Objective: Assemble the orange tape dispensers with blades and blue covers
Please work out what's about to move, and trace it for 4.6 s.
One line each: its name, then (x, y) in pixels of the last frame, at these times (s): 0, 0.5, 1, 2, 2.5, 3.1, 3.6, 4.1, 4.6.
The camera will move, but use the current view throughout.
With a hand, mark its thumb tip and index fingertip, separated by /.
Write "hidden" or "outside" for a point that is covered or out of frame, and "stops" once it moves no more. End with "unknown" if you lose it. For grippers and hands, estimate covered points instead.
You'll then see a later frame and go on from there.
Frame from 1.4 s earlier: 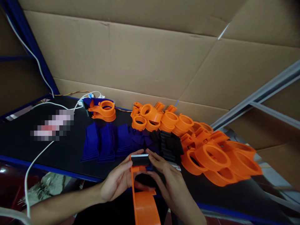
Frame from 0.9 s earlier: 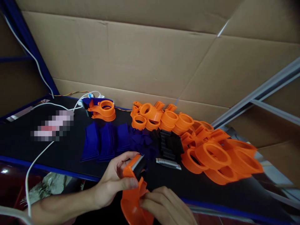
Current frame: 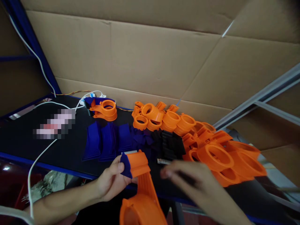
orange tape dispenser body: (143, 195) (141, 195) (147, 182) (143, 187) (146, 191) (147, 136) (122, 113) stops
curved blue cover: (125, 137) (124, 136) (140, 141) (156, 188) (159, 193) (147, 116) (123, 103) stops
small blue side cap: (125, 166) (135, 169) (129, 162) (130, 194) (136, 207) (133, 109) hidden hidden hidden
left hand: (123, 164)/(137, 157) (133, 167)/(141, 155) (128, 164)/(130, 146) (144, 207)/(141, 158) outside/(146, 168) (131, 167)/(137, 146) (146, 175)/(154, 174) (147, 176)/(153, 179) (148, 179)/(153, 184)
right hand: (162, 169)/(159, 175) (126, 135)/(133, 138) (155, 145)/(155, 146) (152, 173)/(150, 166) (151, 173)/(156, 175) (155, 126)/(152, 118) (124, 108)/(127, 105) (141, 111)/(137, 111) (173, 154)/(170, 150)

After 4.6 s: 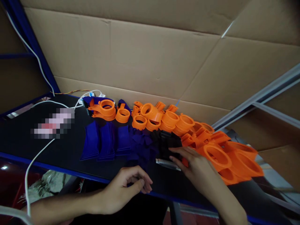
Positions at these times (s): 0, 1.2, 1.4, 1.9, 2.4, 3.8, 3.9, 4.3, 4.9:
orange tape dispenser body: (214, 154) (209, 156) (208, 156) (132, 192) (132, 197) (132, 196) stops
serrated metal blade: hidden hidden hidden hidden (163, 162) (159, 163) (155, 165) (147, 158) (150, 161)
left hand: (147, 179)/(151, 184) (148, 182)/(150, 189) (146, 181)/(154, 174) (138, 167)/(144, 155) (136, 164)/(144, 165) (147, 171)/(148, 162) (147, 170)/(148, 162) (145, 169)/(147, 159) (144, 167)/(146, 161)

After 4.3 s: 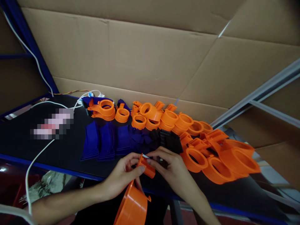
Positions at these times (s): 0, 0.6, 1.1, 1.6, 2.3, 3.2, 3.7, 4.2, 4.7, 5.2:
orange tape dispenser body: (134, 194) (135, 194) (136, 194) (141, 192) (142, 193) (127, 191) stops
small blue side cap: hidden hidden hidden hidden hidden hidden (146, 155) (146, 162) (148, 162) (146, 161)
serrated metal blade: (147, 157) (149, 159) (148, 158) (143, 151) (143, 152) (137, 152) stops
black plastic plate: hidden hidden hidden (148, 157) (143, 157) (137, 158) stops
left hand: (145, 167)/(147, 157) (144, 166)/(146, 160) (143, 164)/(144, 159) (141, 159)/(141, 154) (142, 165)/(140, 154) (136, 158)/(137, 155) (135, 156)/(135, 153) (136, 156)/(137, 154) (137, 157)/(138, 154) (139, 160)/(139, 153)
right hand: (150, 158)/(146, 157) (159, 141)/(154, 136) (157, 138)/(153, 136) (157, 160)/(154, 152) (152, 163)/(151, 157) (157, 146)/(154, 146) (150, 160)/(149, 159) (148, 168)/(144, 155) stops

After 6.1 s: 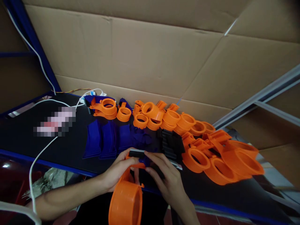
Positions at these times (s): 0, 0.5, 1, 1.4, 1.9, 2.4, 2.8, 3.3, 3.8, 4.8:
orange tape dispenser body: (127, 191) (128, 191) (128, 191) (129, 193) (135, 197) (147, 199) (140, 196) (142, 185) (138, 193) (143, 182)
curved blue cover: (125, 136) (125, 136) (125, 136) (125, 136) (125, 136) (125, 136) (125, 136) (125, 136) (126, 136) (148, 162)
small blue side cap: (146, 161) (146, 161) (145, 162) (146, 164) (148, 174) (159, 172) (144, 163) (138, 162) (131, 161) (124, 152)
serrated metal blade: (137, 150) (138, 150) (138, 151) (139, 152) (138, 160) (147, 160) (141, 162) (139, 142) (142, 154) hidden
black plastic plate: (137, 154) (137, 154) (137, 156) (139, 158) (138, 167) (148, 167) hidden hidden hidden hidden
left hand: (140, 157)/(141, 154) (142, 158)/(142, 154) (143, 159)/(142, 154) (143, 161)/(142, 156) (144, 170)/(142, 163) (142, 173)/(150, 150) (146, 181)/(146, 155) (126, 152)/(150, 154) (136, 171)/(145, 159) (128, 153)/(129, 147)
right hand: (149, 167)/(145, 153) (151, 167)/(148, 155) (150, 168)/(146, 155) (150, 170)/(146, 157) (155, 178)/(149, 164) (160, 178)/(157, 164) (147, 221)/(148, 193) (156, 181)/(150, 185) (130, 133)/(133, 136) (163, 174)/(154, 163)

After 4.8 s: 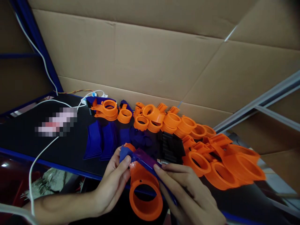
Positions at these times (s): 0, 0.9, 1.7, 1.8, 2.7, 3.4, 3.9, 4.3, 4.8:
orange tape dispenser body: (143, 184) (143, 189) (143, 189) (143, 190) (141, 185) (139, 182) (138, 114) (124, 109) (124, 110)
curved blue cover: (149, 164) (146, 164) (145, 163) (147, 164) (154, 193) (148, 177) (141, 101) (127, 98) (126, 98)
small blue side cap: (125, 154) (126, 158) (126, 157) (126, 158) (132, 200) (125, 172) (132, 96) (122, 96) (120, 96)
serrated metal blade: hidden hidden hidden hidden (129, 177) (120, 155) hidden hidden hidden
left hand: (129, 155)/(130, 149) (132, 160)/(132, 147) (131, 158)/(132, 150) (132, 158)/(133, 150) (145, 221)/(143, 163) (131, 172)/(127, 147) (139, 174)/(145, 158) (149, 184)/(154, 178) (151, 188)/(156, 184)
right hand: (164, 177)/(155, 165) (161, 179)/(155, 166) (163, 181)/(157, 168) (162, 182)/(156, 169) (155, 178)/(156, 179) (150, 203)/(149, 171) (144, 110)/(144, 105) (127, 103)/(130, 102) (127, 104)/(130, 101)

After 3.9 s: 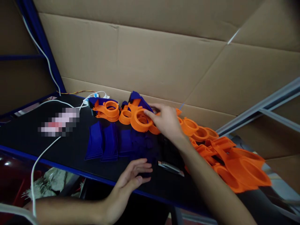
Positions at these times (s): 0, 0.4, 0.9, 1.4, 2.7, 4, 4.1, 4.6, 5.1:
orange tape dispenser body: (140, 116) (126, 110) (125, 111) stops
orange tape dispenser body: (155, 114) (155, 114) (155, 114) (155, 114) (150, 171) (135, 194) stops
curved blue cover: (142, 103) (128, 100) (127, 100) (124, 103) (129, 105) stops
small blue side cap: (134, 97) (123, 97) (121, 97) hidden hidden hidden hidden hidden hidden
serrated metal blade: hidden hidden hidden hidden hidden (163, 163) (160, 163) (145, 159) (145, 156)
left hand: (141, 176)/(146, 160) (150, 186)/(156, 180) (152, 191)/(157, 186) (151, 191)/(157, 189) (131, 160)/(137, 144) (144, 165)/(147, 157) (145, 166)/(147, 158) (148, 171)/(148, 167) (143, 162)/(145, 157)
right hand: (146, 111)/(145, 106) (129, 104)/(132, 103) (128, 105)/(131, 102) (125, 105)/(128, 103) (156, 167)/(150, 162) (166, 164)/(163, 162) (159, 163)/(156, 161) (144, 161)/(143, 160) (172, 144)/(176, 142)

